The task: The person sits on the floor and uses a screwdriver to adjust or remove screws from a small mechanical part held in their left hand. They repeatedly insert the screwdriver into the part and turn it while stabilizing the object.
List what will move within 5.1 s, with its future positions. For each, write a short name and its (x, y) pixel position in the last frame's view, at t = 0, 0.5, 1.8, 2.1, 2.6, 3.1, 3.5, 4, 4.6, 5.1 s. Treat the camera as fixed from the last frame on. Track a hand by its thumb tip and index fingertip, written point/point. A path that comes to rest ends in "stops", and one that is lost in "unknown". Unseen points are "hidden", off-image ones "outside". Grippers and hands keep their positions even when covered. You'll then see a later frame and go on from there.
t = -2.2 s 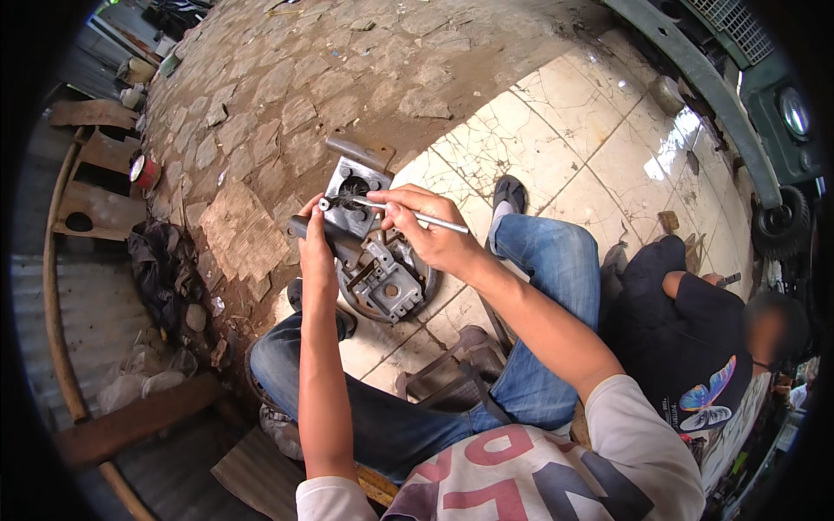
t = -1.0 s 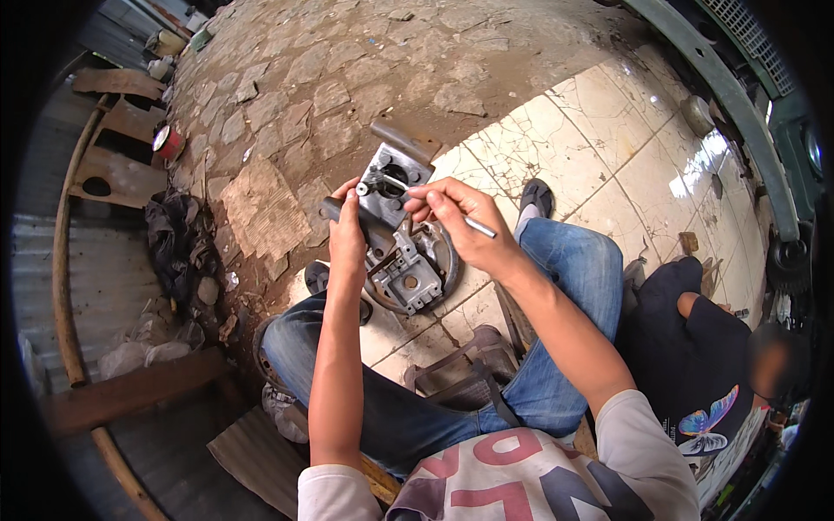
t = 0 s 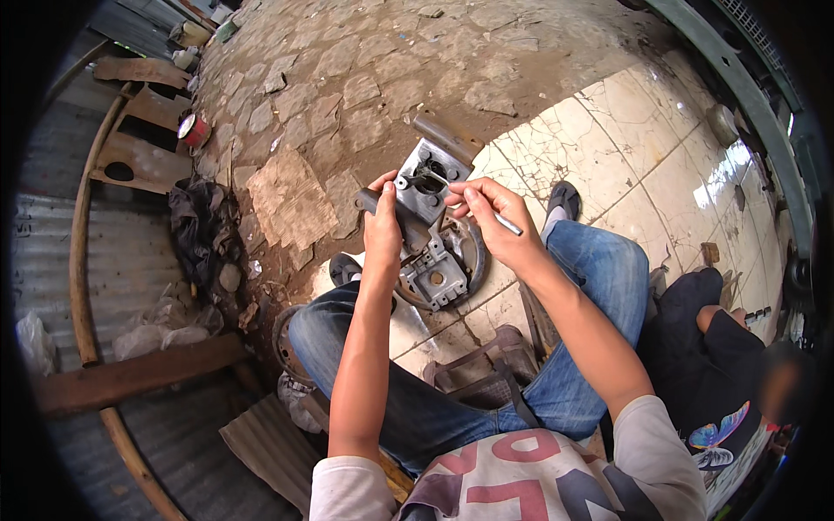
metal bracket assembly with lever: (426, 182) (427, 184) (418, 186) (418, 185) (408, 178) (411, 178) (409, 181) (415, 180) stops
slim silver-white hand tool: (474, 204) (473, 203) (475, 202) (471, 213) (469, 214) (461, 215) (457, 216) (456, 215) (464, 208) (471, 204)
right hand: (466, 188)/(447, 191) (467, 188)/(446, 191) (471, 185)/(449, 190) (468, 197)/(443, 202) (465, 200)/(442, 207) (452, 216)/(445, 205) (453, 216)/(440, 203) (455, 217)/(438, 203) (461, 204)/(444, 195) (465, 196)/(449, 192)

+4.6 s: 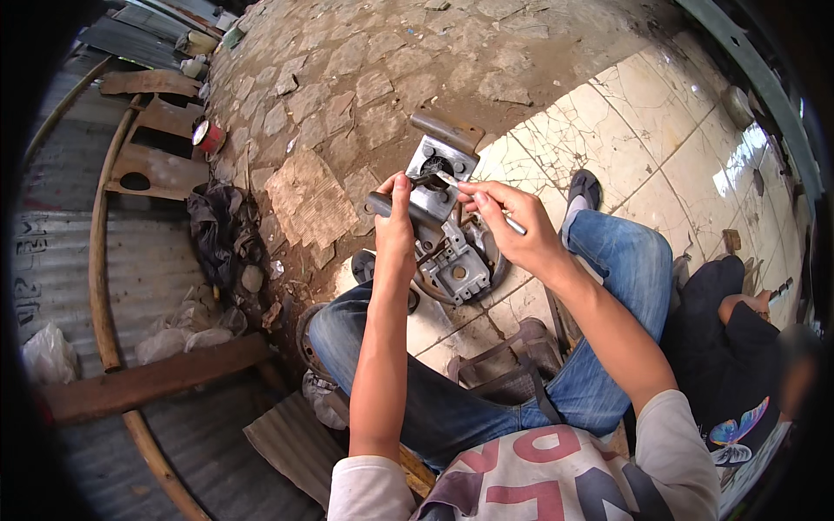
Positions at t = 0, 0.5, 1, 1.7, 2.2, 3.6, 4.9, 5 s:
slim silver-white hand tool: (481, 202) (487, 198) (495, 192) (495, 192) (495, 191) (499, 188) (516, 185) (515, 187)
right hand: (477, 198)/(460, 189) (481, 190)/(465, 186) (494, 174)/(472, 186) (501, 167)/(473, 183) (494, 171)/(472, 185) (499, 168)/(473, 181) (531, 153)/(494, 180) (529, 154)/(492, 181)

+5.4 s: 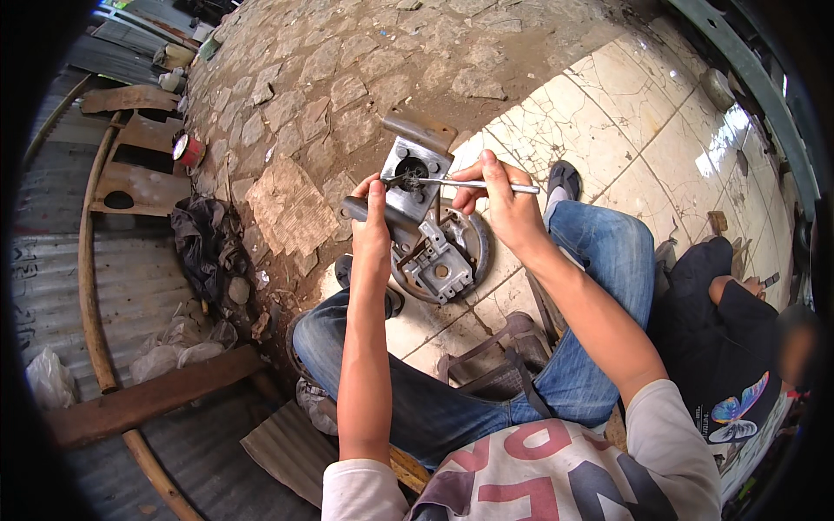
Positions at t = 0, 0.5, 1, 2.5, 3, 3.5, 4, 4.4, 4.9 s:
slim silver-white hand tool: (478, 185) (480, 178) (475, 184) (472, 184) (457, 202) (453, 212) (444, 215) (448, 212) (444, 221)
right hand: (487, 152)/(454, 182) (490, 145)/(458, 175) (482, 152)/(451, 182) (470, 160)/(448, 180) (447, 196)/(438, 189) (441, 211)/(435, 200) (433, 213)/(431, 204) (436, 210)/(429, 198) (436, 220)/(428, 205)

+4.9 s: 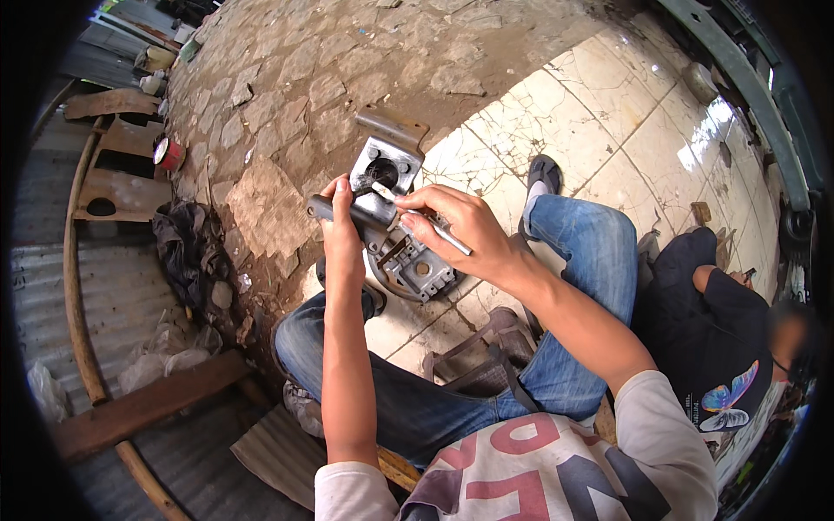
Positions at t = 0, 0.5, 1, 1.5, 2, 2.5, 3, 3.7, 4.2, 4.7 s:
slim silver-white hand tool: (422, 218) (425, 214) (426, 210) (428, 211) (424, 214) (424, 211) (427, 209) (423, 217) (416, 226) (403, 219)
right hand: (413, 217)/(406, 202) (414, 218)/(405, 204) (413, 216)/(407, 202) (414, 211)/(410, 194) (409, 216)/(410, 204) (411, 213)/(409, 199) (415, 211)/(412, 197) (408, 222)/(405, 206) (405, 230)/(401, 213) (396, 228)/(394, 207)

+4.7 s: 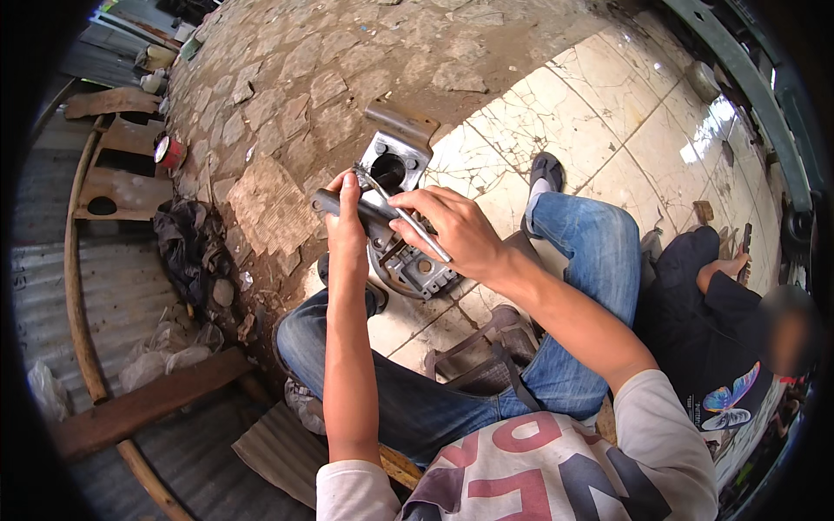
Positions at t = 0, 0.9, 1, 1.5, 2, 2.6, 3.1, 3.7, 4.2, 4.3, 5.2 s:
metal bracket assembly with lever: (384, 175) (377, 175) (377, 175) (377, 175) (360, 172) (371, 173) (378, 174) stops
slim silver-white hand tool: (405, 216) (410, 228) (410, 230) (411, 229) (420, 212) (419, 218) (428, 202) (424, 205) (420, 212) stops
left hand: (345, 174)/(354, 172) (336, 176)/(348, 175) (335, 176)/(346, 174) (334, 176)/(344, 173) (316, 175)/(337, 169) (331, 174)/(345, 172) (335, 175)/(347, 175) (334, 176)/(349, 174) (333, 177)/(348, 173) (334, 177)/(349, 174) (323, 180)/(353, 171)
right hand: (398, 225)/(396, 204) (400, 236)/(395, 219) (399, 238)/(395, 220) (401, 237)/(397, 220) (409, 223)/(406, 207) (407, 226)/(405, 209) (416, 209)/(414, 195) (413, 216)/(410, 201) stops

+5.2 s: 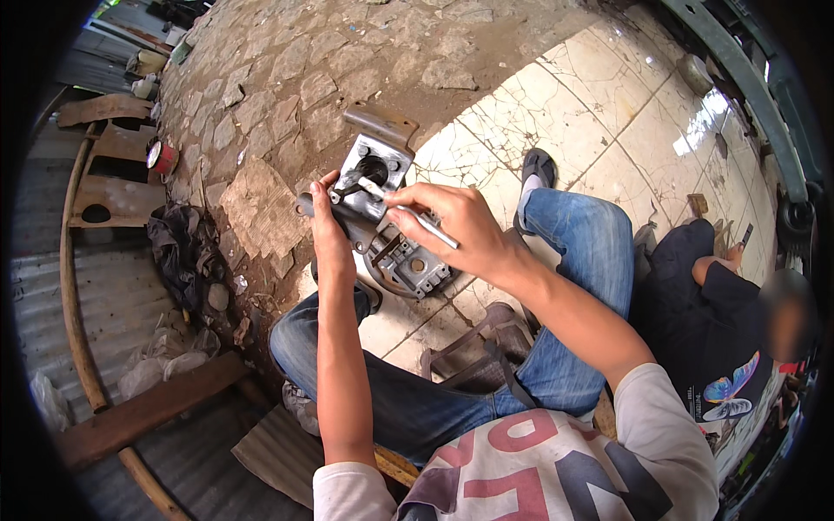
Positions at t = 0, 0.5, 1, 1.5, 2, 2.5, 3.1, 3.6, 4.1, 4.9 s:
slim silver-white hand tool: (409, 212) (417, 199) (421, 199) (419, 205) (414, 215) (412, 216) (417, 207) stops
right hand: (395, 219)/(394, 204) (401, 208)/(398, 192) (410, 206)/(401, 193) (405, 210)/(405, 198) (406, 212)/(403, 199) (402, 214)/(399, 204) (404, 209)/(402, 198) stops

